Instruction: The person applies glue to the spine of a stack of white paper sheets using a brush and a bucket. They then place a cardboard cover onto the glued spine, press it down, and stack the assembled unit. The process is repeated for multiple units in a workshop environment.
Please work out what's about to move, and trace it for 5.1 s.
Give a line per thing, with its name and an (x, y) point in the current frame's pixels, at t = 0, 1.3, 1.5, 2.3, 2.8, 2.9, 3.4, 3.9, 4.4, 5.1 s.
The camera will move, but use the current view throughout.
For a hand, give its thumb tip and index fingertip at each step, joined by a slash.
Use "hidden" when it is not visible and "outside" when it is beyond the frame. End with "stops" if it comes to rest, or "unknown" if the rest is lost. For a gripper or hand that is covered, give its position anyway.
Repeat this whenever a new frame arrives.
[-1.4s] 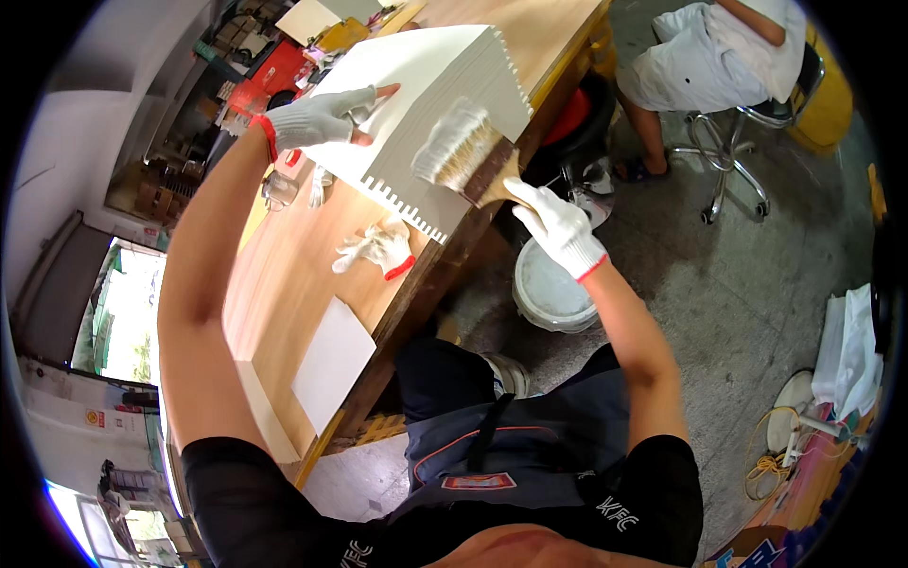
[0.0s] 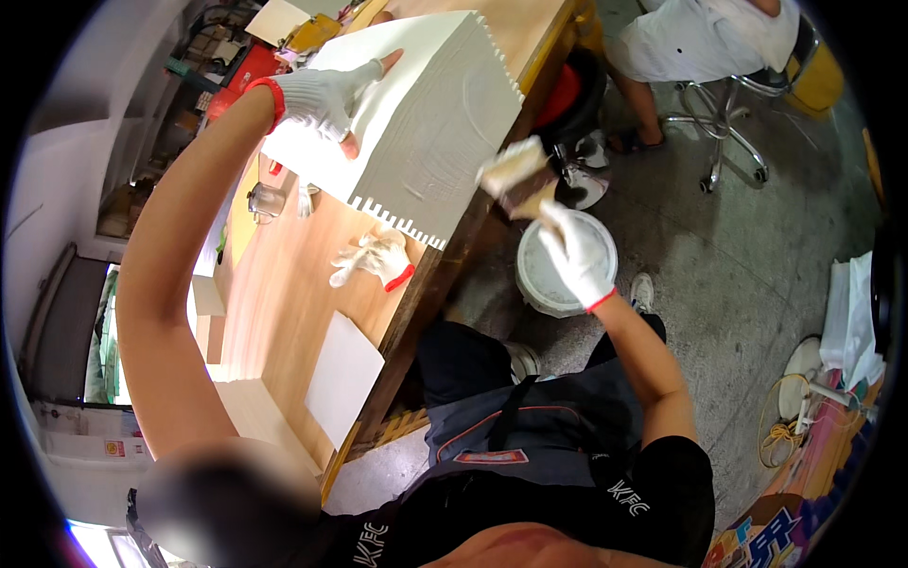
wide wooden glue brush: (526, 189) (455, 277) (472, 107) (496, 58) (485, 80) (462, 137) (487, 156) (450, 185) (516, 256) (477, 86)
right hand: (545, 230)/(547, 202) (467, 334)/(484, 291) (467, 180)/(485, 142) (486, 114)/(510, 87) (472, 147)/(497, 111) (456, 207)/(479, 163) (480, 213)/(504, 179) (452, 249)/(469, 209) (567, 297)/(517, 283) (489, 156)/(499, 107)

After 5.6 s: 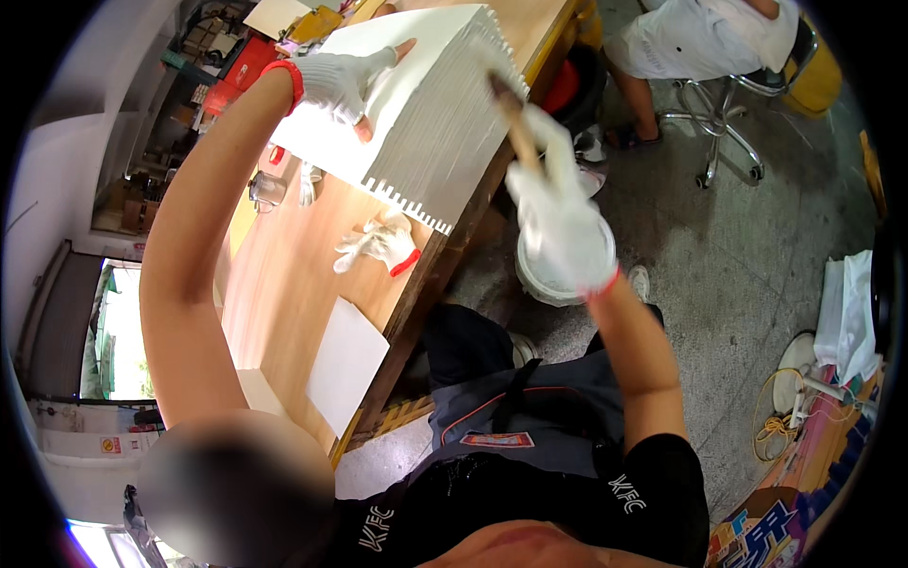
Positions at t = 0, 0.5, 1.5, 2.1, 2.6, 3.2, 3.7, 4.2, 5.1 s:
wide wooden glue brush: (505, 97) (486, 261) (496, 57) (534, 50) (517, 98) (516, 165) (513, 170) (448, 281) (446, 152)
right hand: (515, 171)/(522, 118) (501, 308)/(501, 271) (526, 108)/(515, 72) (586, 68)/(554, 54) (564, 138)/(538, 108) (532, 201)/(533, 166) (524, 215)/(533, 178) (465, 334)/(466, 291) (452, 221)/(464, 175)

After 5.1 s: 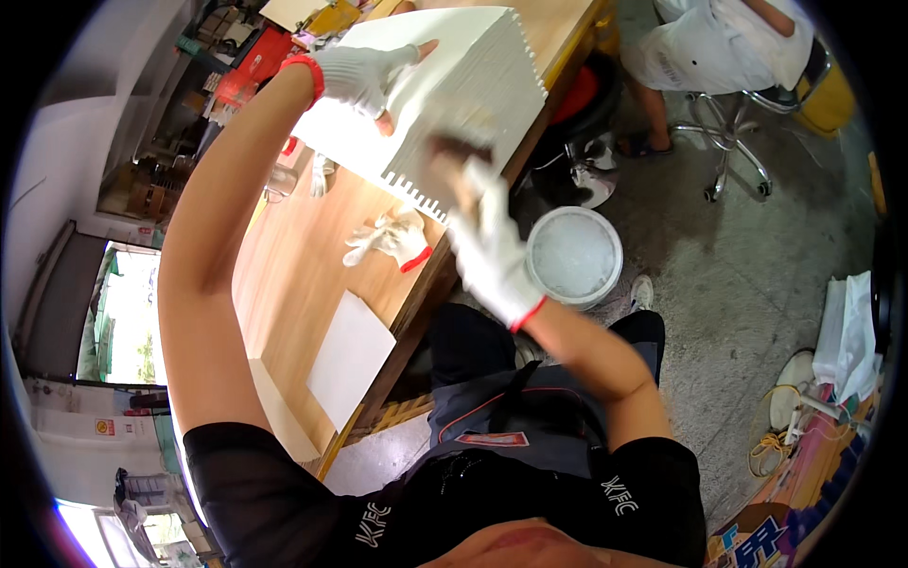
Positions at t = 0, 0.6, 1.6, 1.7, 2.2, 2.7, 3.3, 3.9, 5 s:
wide wooden glue brush: (457, 155) (451, 251) (576, 201) (571, 210) (572, 250) (569, 254) (570, 262) stops
white paper pad: (390, 80) (390, 80) (390, 80) (390, 80) (390, 80) (379, 82) (386, 67) (300, 239) (316, 326)
printed kraft cover with white reverse: (349, 358) (349, 358) (349, 358) (349, 358) (349, 358) (349, 358) (349, 358) (349, 358) (380, 373)
left hand: (367, 131)/(429, 49) (363, 138)/(416, 54) (366, 180)/(378, 138) (359, 182)/(371, 140) (353, 181)/(364, 140) (346, 165)/(362, 153) (329, 110)/(346, 114) (267, 327)/(279, 313) (351, 403)/(323, 397)
right hand: (461, 224)/(474, 178) (460, 304)/(462, 262) (589, 233)/(586, 215) (593, 232)/(583, 218) (579, 263)/(584, 273) (564, 274)/(571, 244) (560, 320)/(560, 304) (392, 214)/(384, 245) (385, 314)/(377, 273)

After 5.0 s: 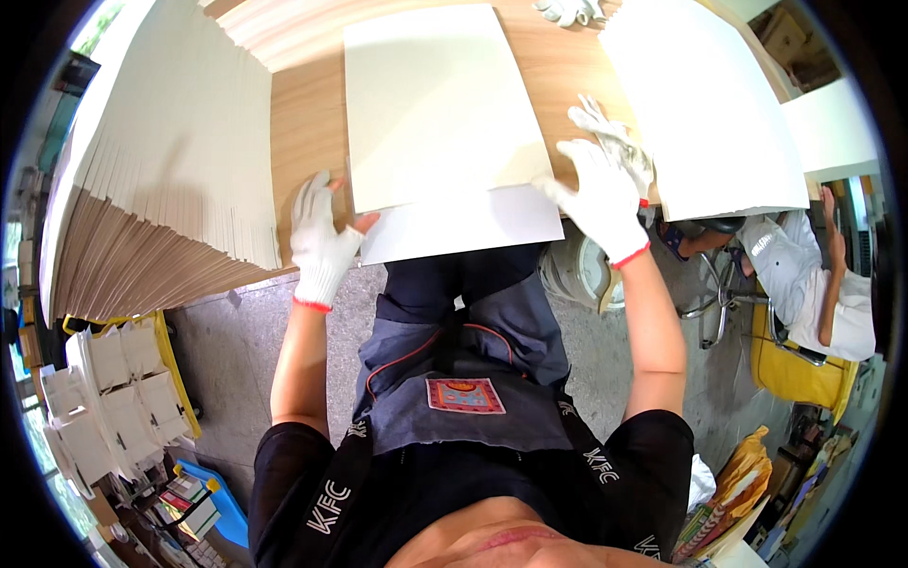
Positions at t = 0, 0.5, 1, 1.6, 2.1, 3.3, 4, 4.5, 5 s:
loose white glove with red cuff: (619, 145) (619, 145) (619, 145) (619, 145) (619, 145) (619, 145) (619, 145) (523, 187) (343, 218)
printed kraft cover with white reverse: (458, 220) (455, 222) (452, 221) (457, 222) (455, 224) (458, 175) (457, 177) (445, 172) (467, 174)
left hand: (369, 215)/(337, 180) (370, 234)/(349, 192) (376, 232)/(351, 206) (371, 232)/(349, 194) (371, 232)/(349, 196) (393, 177)/(379, 171) (389, 171)/(475, 155) (393, 166)/(479, 169) (427, 157)/(503, 171)
right hand: (542, 186)/(567, 145) (533, 210)/(559, 169) (536, 211)/(562, 171) (534, 216)/(560, 173) (533, 217)/(559, 175) (504, 162)/(525, 137) (496, 156)/(507, 140) (542, 191)/(531, 180) (376, 207)/(368, 195)

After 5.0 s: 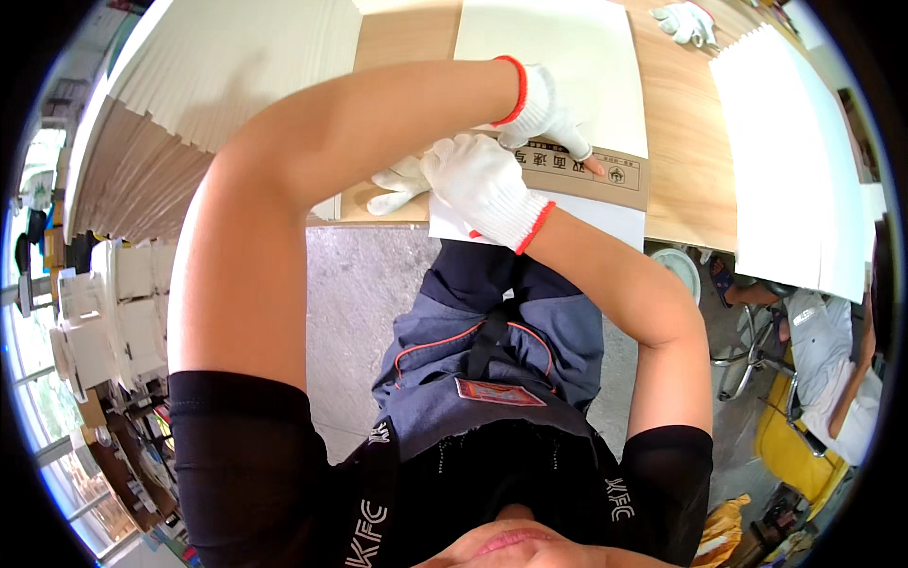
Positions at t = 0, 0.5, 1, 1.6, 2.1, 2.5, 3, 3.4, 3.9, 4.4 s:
loose white glove with red cuff: (414, 182) (600, 207) (710, 206) stops
white paper pad: (550, 85) (550, 85) (553, 82) (544, 55) outside hidden (134, 44) (97, 61) (97, 61) hidden
printed kraft cover with white reverse: (556, 168) (531, 161) (546, 166) (553, 117) (490, 101) (92, 100) (142, 80) (102, 125) hidden hidden
kraft cover with white reverse: (567, 220) (567, 220) (567, 220) (567, 220) (567, 220) (567, 220) (567, 220) (567, 220) (541, 185) (561, 232)
left hand: (515, 138)/(589, 173) (478, 142)/(570, 166) (466, 182)/(482, 175) (454, 110)/(465, 115) (318, 162)/(325, 79) (35, 220)/(44, 192) (72, 172)/(86, 152) (216, 253)/(159, 224) (468, 175)/(464, 121) (771, 235)/(807, 216)
right hand: (450, 178)/(444, 163) (610, 204)/(605, 186) (634, 191)/(633, 162) (642, 87)/(638, 90) (704, 39)/(682, 6) unknown

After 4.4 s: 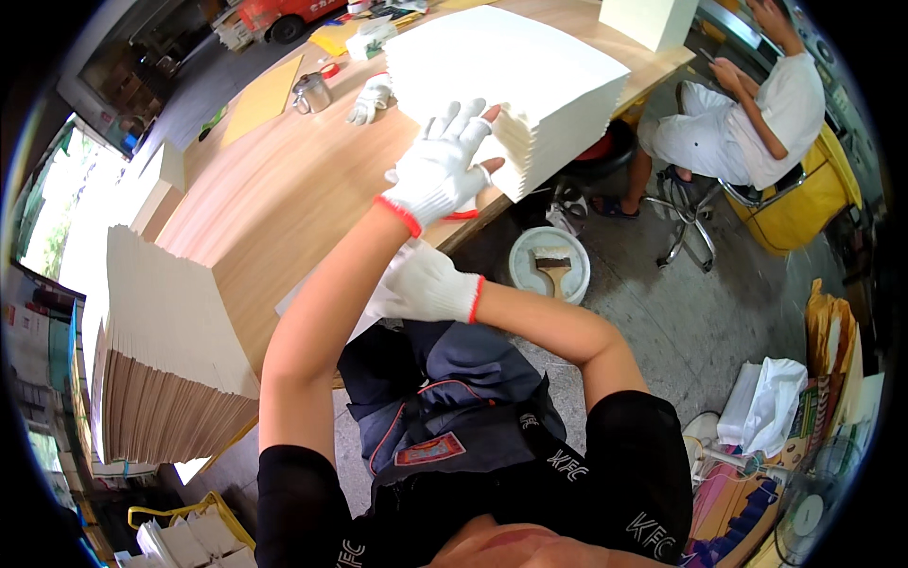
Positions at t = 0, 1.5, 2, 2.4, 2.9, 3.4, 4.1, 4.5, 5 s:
white paper pad: (511, 60) (355, 182) (327, 241) (319, 244) stops
left hand: (484, 160)/(489, 116) (279, 233)/(278, 218) (291, 297)/(278, 294) (327, 348)/(294, 326) (326, 351)/(296, 329) (326, 351)/(296, 325) (327, 347)/(297, 318) (321, 349)/(297, 332) (320, 351)/(299, 336)
right hand: (379, 309)/(364, 263) (467, 140)/(433, 166) (383, 201)/(389, 203) (416, 263)/(420, 221) (411, 274)/(415, 227) stops

